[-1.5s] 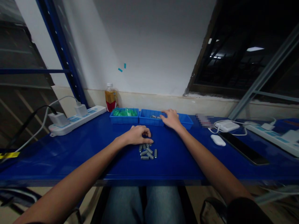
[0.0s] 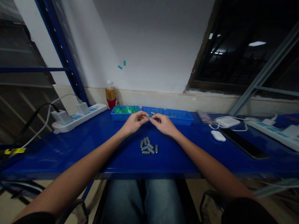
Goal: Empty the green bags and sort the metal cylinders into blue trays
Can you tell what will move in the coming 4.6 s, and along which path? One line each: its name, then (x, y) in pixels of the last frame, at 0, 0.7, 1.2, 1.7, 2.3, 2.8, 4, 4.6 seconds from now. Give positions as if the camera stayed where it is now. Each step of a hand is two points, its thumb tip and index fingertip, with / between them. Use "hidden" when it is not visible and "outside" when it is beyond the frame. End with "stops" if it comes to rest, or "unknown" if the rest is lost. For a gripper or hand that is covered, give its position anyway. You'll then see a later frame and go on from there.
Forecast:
small metal cylinder: (148, 140) (144, 130) (149, 120) (149, 121) (147, 118) (146, 117) hidden hidden
small metal cylinder: (145, 142) (145, 142) (145, 142) (145, 142) (145, 142) (145, 142) (144, 122) (148, 122)
left hand: (149, 119)/(149, 117) (147, 131)/(150, 130) (148, 123)/(148, 120) (150, 121)/(148, 124) (148, 117)/(147, 120) (146, 120)/(145, 119) (144, 123)/(145, 123) (147, 119)/(146, 123)
right hand: (150, 119)/(150, 121) (162, 110)/(162, 111) (148, 120)/(149, 126) (149, 122)/(149, 120) (148, 121)/(148, 121) (148, 121)/(148, 121) (147, 117)/(147, 119) (148, 122)/(146, 121)

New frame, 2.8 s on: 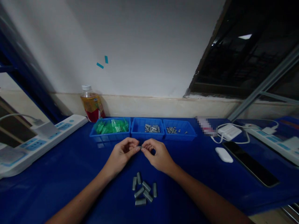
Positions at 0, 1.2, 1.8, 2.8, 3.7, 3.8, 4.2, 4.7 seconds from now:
small metal cylinder: (139, 179) (138, 148) (143, 149) hidden hidden hidden hidden hidden
small metal cylinder: (134, 184) (134, 184) (134, 184) (134, 164) (146, 152) (143, 149) (141, 127) hidden
small metal cylinder: (146, 187) (146, 187) (146, 187) (146, 187) (146, 187) (146, 187) (146, 187) (143, 173)
left hand: (140, 148)/(138, 144) (138, 152)/(138, 151) (142, 150)/(140, 151) (135, 166)/(133, 165) (145, 153)/(143, 152) (146, 154)/(142, 149) (150, 185)/(151, 170) (145, 179)/(147, 173)
right hand: (143, 149)/(142, 150) (141, 143)/(141, 144) (143, 153)/(140, 151) (143, 127)/(143, 125) (146, 156)/(144, 154) (146, 155)/(144, 155) (143, 126)/(142, 126) (137, 127)/(136, 127)

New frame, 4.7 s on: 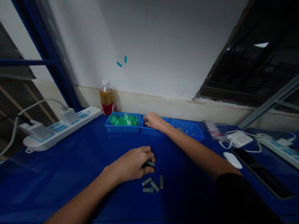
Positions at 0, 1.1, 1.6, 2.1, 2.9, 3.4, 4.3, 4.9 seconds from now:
small metal cylinder: (151, 164) (154, 141) (155, 140) (156, 142) hidden hidden hidden hidden
small metal cylinder: (147, 182) (147, 182) (147, 182) (147, 182) (152, 165) (154, 151) hidden hidden
small metal cylinder: (155, 186) (155, 186) (155, 186) (155, 186) (155, 186) (155, 186) (153, 141) (159, 148)
left hand: (153, 168)/(155, 164) (154, 142)/(152, 141) (156, 138)/(154, 143) (156, 138)/(153, 142) (155, 170)/(157, 166) (155, 146)/(152, 142) (152, 138)/(150, 136) (162, 151)/(156, 148)
right hand: (146, 123)/(145, 123) (157, 144)/(154, 143) (159, 141)/(157, 142) (157, 143)/(155, 141) (163, 138)/(162, 135) (157, 155)/(154, 152) (157, 141)/(154, 134) (162, 146)/(158, 145)

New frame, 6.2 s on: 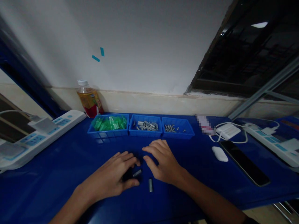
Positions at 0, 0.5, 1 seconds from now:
small metal cylinder: (137, 174) (141, 133) hidden
small metal cylinder: (150, 185) (150, 185) (150, 160)
left hand: (137, 179)/(140, 168) (141, 135)/(139, 136) (145, 138)/(146, 134)
right hand: (146, 158)/(143, 152) (145, 164)/(146, 157) (152, 162)/(148, 162)

